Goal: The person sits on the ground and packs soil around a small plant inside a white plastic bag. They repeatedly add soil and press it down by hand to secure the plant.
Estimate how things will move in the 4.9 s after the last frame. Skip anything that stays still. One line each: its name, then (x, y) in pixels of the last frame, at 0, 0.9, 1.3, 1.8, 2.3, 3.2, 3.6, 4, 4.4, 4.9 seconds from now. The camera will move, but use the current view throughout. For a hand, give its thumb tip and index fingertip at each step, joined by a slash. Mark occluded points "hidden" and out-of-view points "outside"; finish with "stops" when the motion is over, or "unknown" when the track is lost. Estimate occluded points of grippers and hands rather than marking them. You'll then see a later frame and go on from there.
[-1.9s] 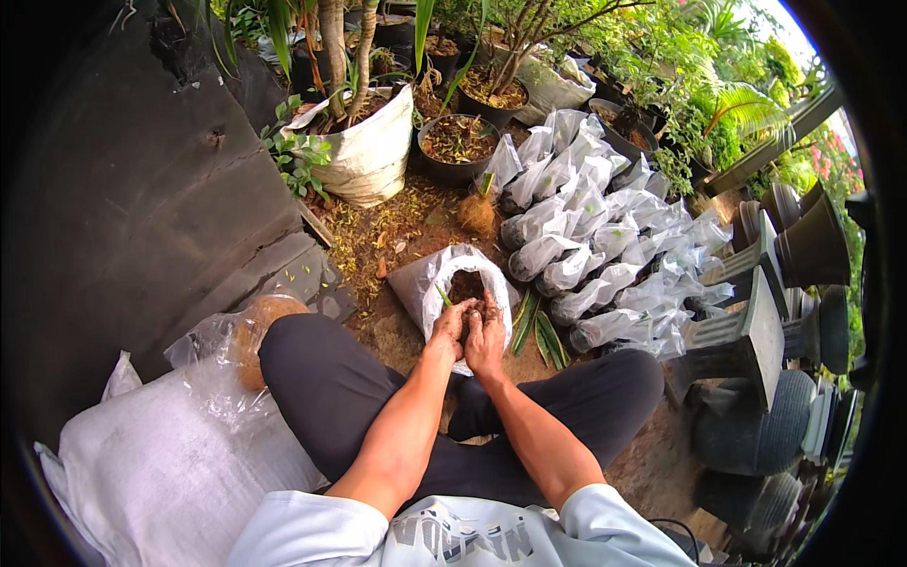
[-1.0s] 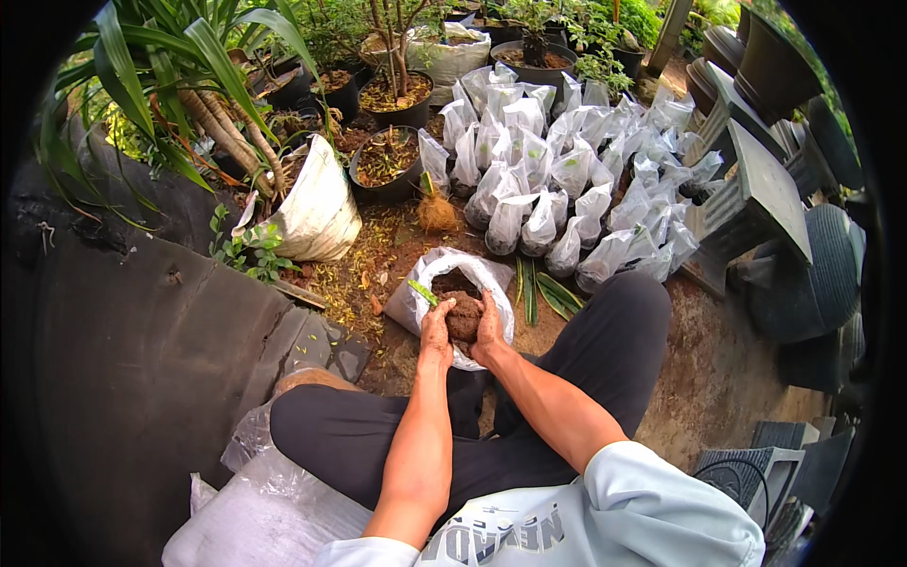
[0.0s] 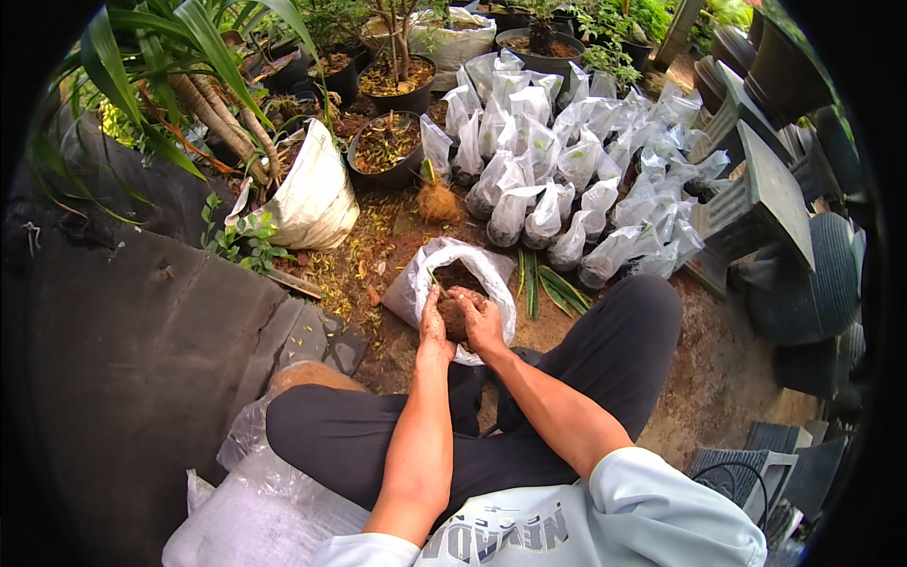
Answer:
left hand: (432, 286)/(460, 289) (445, 293)/(461, 289) (440, 280)/(460, 288) (452, 289)/(468, 286) (439, 285)/(458, 287) (450, 295)/(468, 292) (432, 294)/(459, 296) (426, 283)/(453, 286) (437, 287)/(458, 294) (444, 287)/(466, 291)
right hand: (460, 297)/(453, 295) (460, 292)/(458, 282) (463, 294)/(458, 292) (464, 301)/(462, 292) (453, 303)/(453, 290) (475, 287)/(466, 286) (460, 306)/(457, 301) (478, 288)/(465, 284) (458, 306)/(455, 300) (461, 300)/(457, 299)

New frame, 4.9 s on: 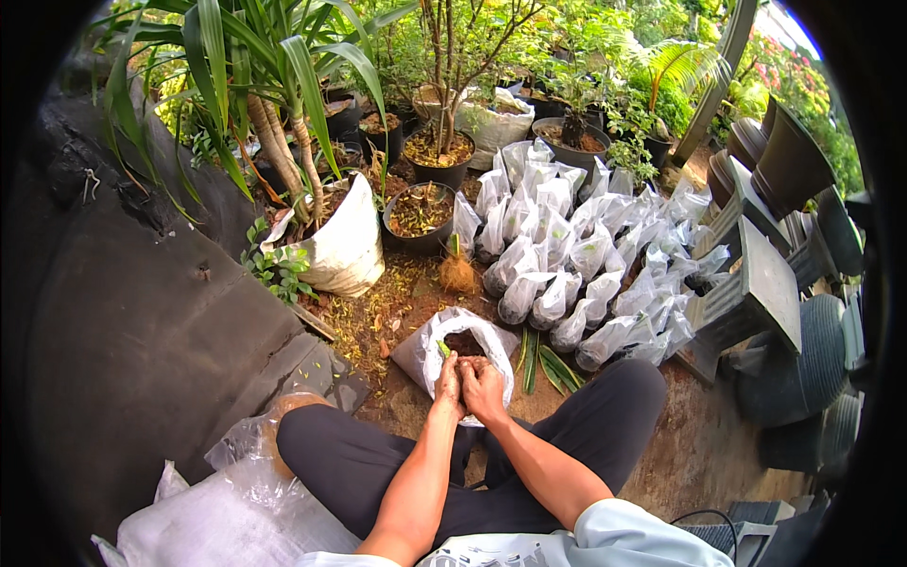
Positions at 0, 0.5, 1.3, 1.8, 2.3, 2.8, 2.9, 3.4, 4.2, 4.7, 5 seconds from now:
right hand: (467, 364)/(463, 363) (464, 366)/(462, 364) (472, 358)/(471, 352) (461, 367)/(462, 358) (466, 365)/(467, 357) (491, 351)/(479, 350) (480, 356)/(471, 357) (486, 353)/(478, 353) (489, 347)/(481, 346) (465, 370)/(464, 364) (480, 354)/(473, 350)

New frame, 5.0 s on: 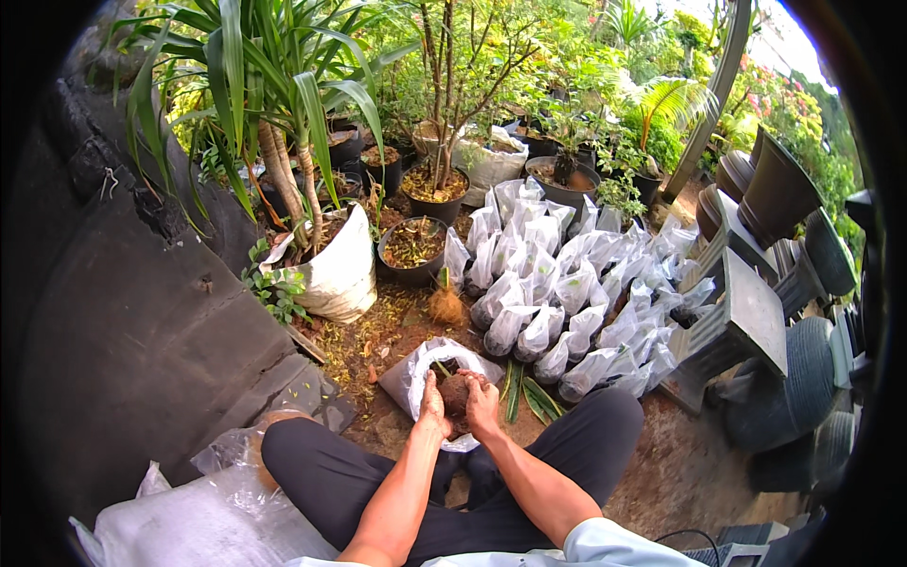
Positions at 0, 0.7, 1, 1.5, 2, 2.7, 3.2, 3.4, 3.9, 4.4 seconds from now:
left hand: (431, 370)/(464, 376) (443, 379)/(462, 383) (446, 375)/(464, 383) (440, 380)/(459, 382) (441, 380)/(456, 381) (447, 385)/(464, 384) (439, 379)/(464, 377) (442, 382)/(461, 380) (436, 373)/(465, 375) (443, 386)/(459, 387)
right hand: (463, 381)/(457, 377) (444, 396)/(445, 387) (470, 377)/(459, 378) (441, 394)/(439, 387) (439, 396)/(438, 390) (446, 396)/(448, 391) (451, 384)/(449, 381) (443, 394)/(443, 387) (455, 384)/(454, 380) (444, 397)/(443, 393)

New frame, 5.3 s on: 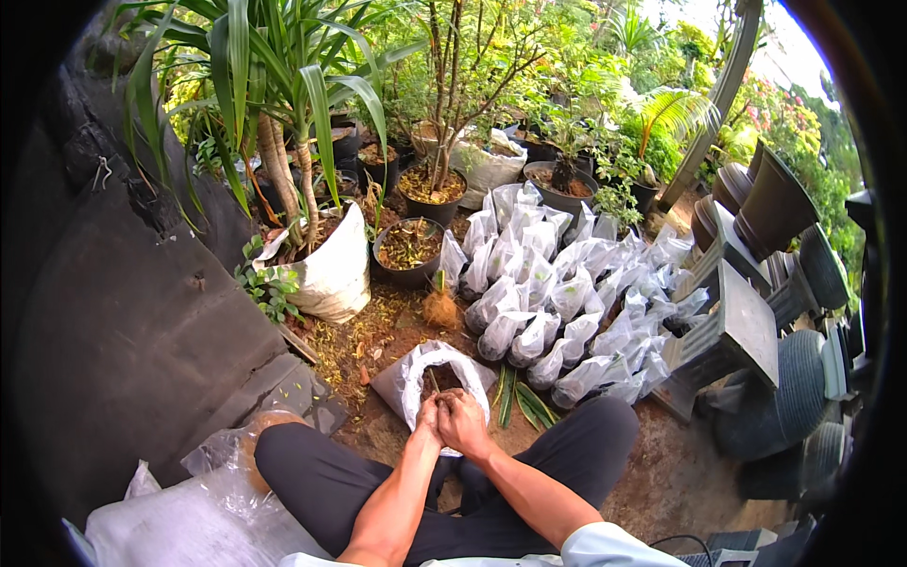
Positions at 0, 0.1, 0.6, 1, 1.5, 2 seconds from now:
right hand: (443, 402)/(441, 398) (451, 394)/(446, 391) (442, 400)/(440, 395) (454, 387)/(447, 387) (437, 406)/(437, 395) (449, 389)/(448, 384)

